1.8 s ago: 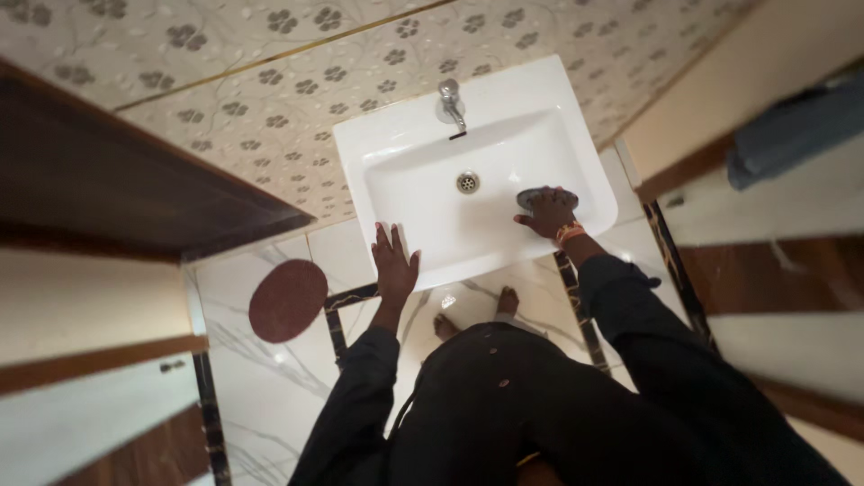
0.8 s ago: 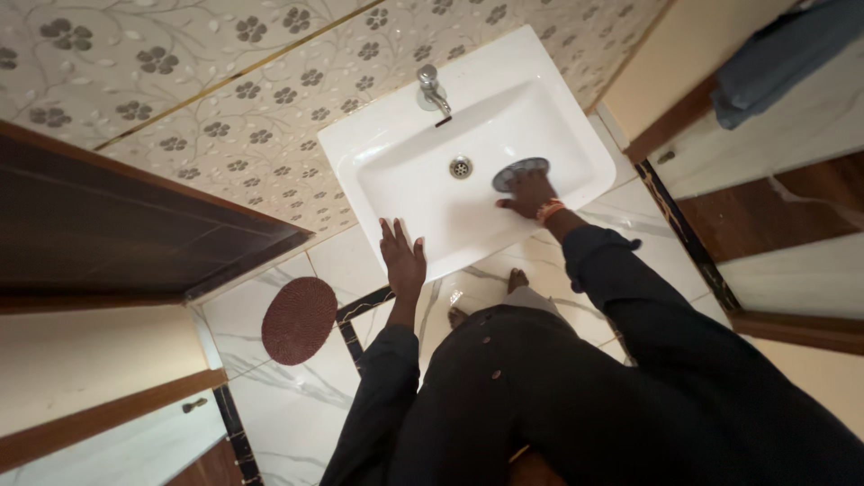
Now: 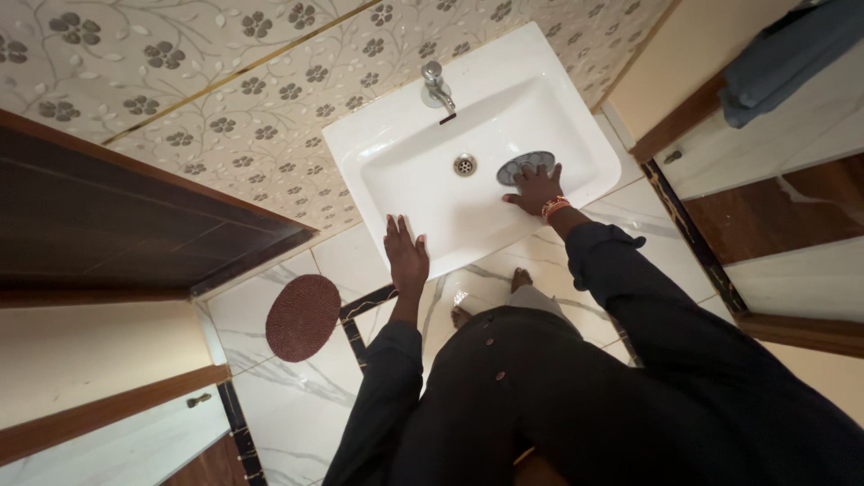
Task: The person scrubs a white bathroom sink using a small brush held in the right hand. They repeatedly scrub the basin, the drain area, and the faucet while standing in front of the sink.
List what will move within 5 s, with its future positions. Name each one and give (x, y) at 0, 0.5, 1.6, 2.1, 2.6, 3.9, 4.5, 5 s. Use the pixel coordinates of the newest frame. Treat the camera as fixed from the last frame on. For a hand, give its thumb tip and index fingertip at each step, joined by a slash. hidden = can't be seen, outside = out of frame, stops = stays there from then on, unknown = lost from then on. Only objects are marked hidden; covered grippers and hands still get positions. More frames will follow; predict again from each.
gray oval scrub brush: (525, 169) (443, 217) (533, 162) (438, 209) (482, 176) (510, 113) (432, 150) (483, 127)
right hand: (503, 199)/(515, 174) (434, 250)/(436, 226) (499, 196)/(517, 164) (427, 238)/(430, 211) (465, 212)/(468, 177) (479, 157)/(500, 117) (438, 189)/(427, 155) (458, 173)/(463, 131)

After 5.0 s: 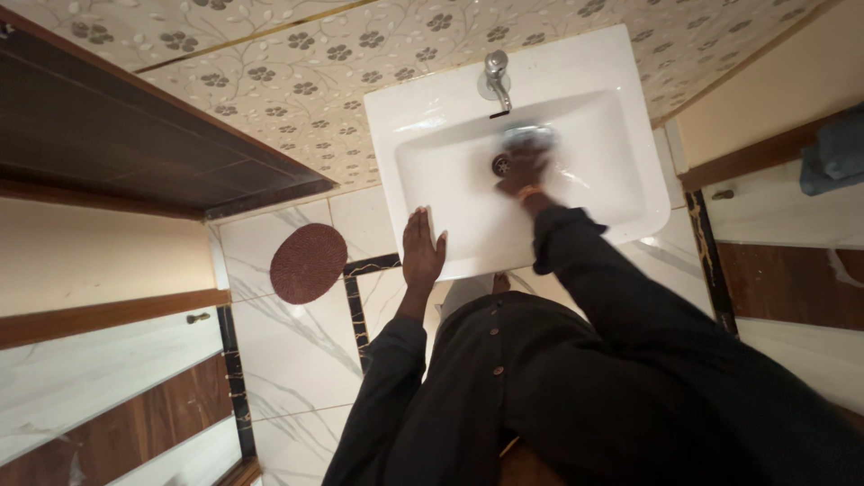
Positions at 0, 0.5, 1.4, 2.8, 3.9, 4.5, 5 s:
gray oval scrub brush: (528, 140) (522, 148) (553, 138) (546, 102) (538, 99) (531, 188) (501, 213)
right hand: (489, 181)/(506, 138) (481, 186)/(501, 156) (546, 134)/(562, 123) (544, 86)/(565, 94) (533, 127)/(537, 100) (532, 208)/(521, 190) (494, 224)/(498, 212)

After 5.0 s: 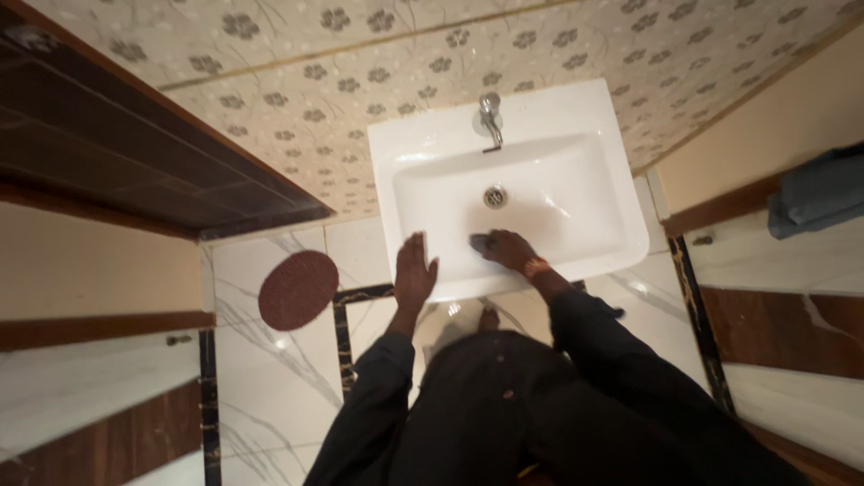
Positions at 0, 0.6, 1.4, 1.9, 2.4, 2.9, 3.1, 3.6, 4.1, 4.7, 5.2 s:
gray oval scrub brush: (489, 246) (479, 256) (500, 240) (557, 197) (437, 226) (537, 188) (516, 222) (506, 251) (504, 254) (570, 229) (477, 268)
right hand: (482, 256)/(486, 245) (471, 254)/(473, 254) (494, 249)/(483, 231) (553, 204)/(564, 182) (440, 239)/(434, 215) (546, 195)/(539, 176) (515, 221)/(515, 210) (502, 259)/(486, 250) (505, 260)/(488, 248) (558, 237)/(550, 224) (477, 273)/(468, 268)

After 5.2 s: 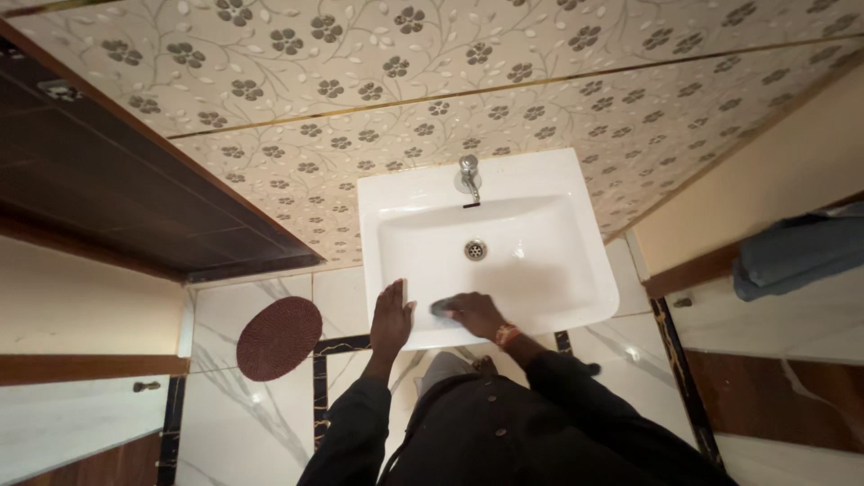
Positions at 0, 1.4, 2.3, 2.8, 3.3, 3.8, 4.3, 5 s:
gray oval scrub brush: (450, 309) (508, 291) (507, 283) (495, 290) (457, 300) (533, 273) (448, 305) (445, 304)
right hand: (449, 314)/(441, 309) (497, 299)/(500, 290) (489, 287)/(484, 278) (480, 296)/(484, 291) (460, 311)/(463, 299) (531, 276)/(535, 273) (451, 314)/(455, 302) (445, 315)/(443, 302)

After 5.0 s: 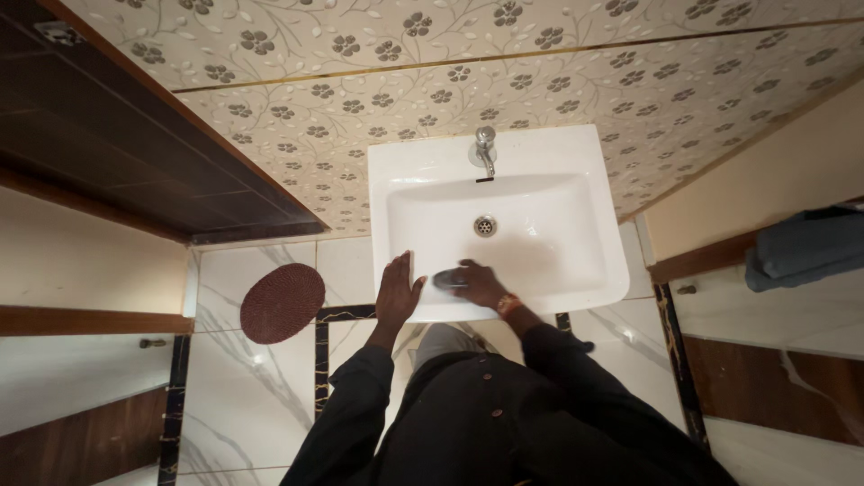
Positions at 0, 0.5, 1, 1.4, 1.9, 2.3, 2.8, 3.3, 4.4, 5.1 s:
gray oval scrub brush: (452, 281) (541, 251) (441, 276) (522, 239) (450, 264) (531, 224) (425, 271) (551, 220) (504, 234) (540, 233)
left hand: (425, 278)/(407, 254) (422, 282)/(405, 257) (422, 278)/(406, 256) (422, 276)/(406, 254) (422, 277)/(406, 252) (420, 276)/(404, 252) (415, 283)/(406, 256) (414, 282)/(404, 256) (405, 277)/(405, 256) (406, 284)/(407, 259)
right hand: (451, 291)/(449, 279) (532, 265)/(546, 248) (444, 287)/(443, 270) (526, 240)/(525, 223) (459, 279)/(443, 260) (528, 220)/(536, 212) (432, 292)/(428, 264) (543, 236)/(557, 214) (496, 246)/(506, 227) (526, 250)/(546, 222)

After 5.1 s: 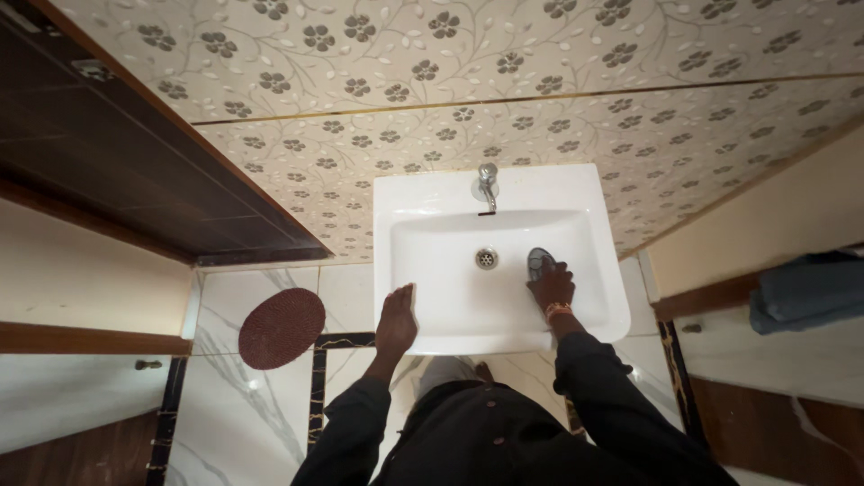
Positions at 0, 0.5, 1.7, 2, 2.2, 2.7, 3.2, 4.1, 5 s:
gray oval scrub brush: (541, 266) (441, 287) (488, 280) (541, 293) (474, 263) (495, 276) (453, 260) (447, 249) (568, 248)
left hand: (406, 310)/(408, 285) (448, 294)/(445, 277) (493, 300)/(501, 274) (534, 310)/(550, 289) (474, 275)/(481, 249) (499, 285)/(502, 262) (452, 272)/(462, 249) (450, 264)/(445, 237) (555, 260)/(570, 236)
right hand: (526, 282)/(547, 255) (438, 304)/(439, 281) (592, 289)/(594, 261) (596, 291)/(597, 265) (598, 288)/(596, 266) (596, 291)/(595, 271) (594, 294)/(593, 274) (597, 292)/(597, 275) (602, 288)/(613, 258)

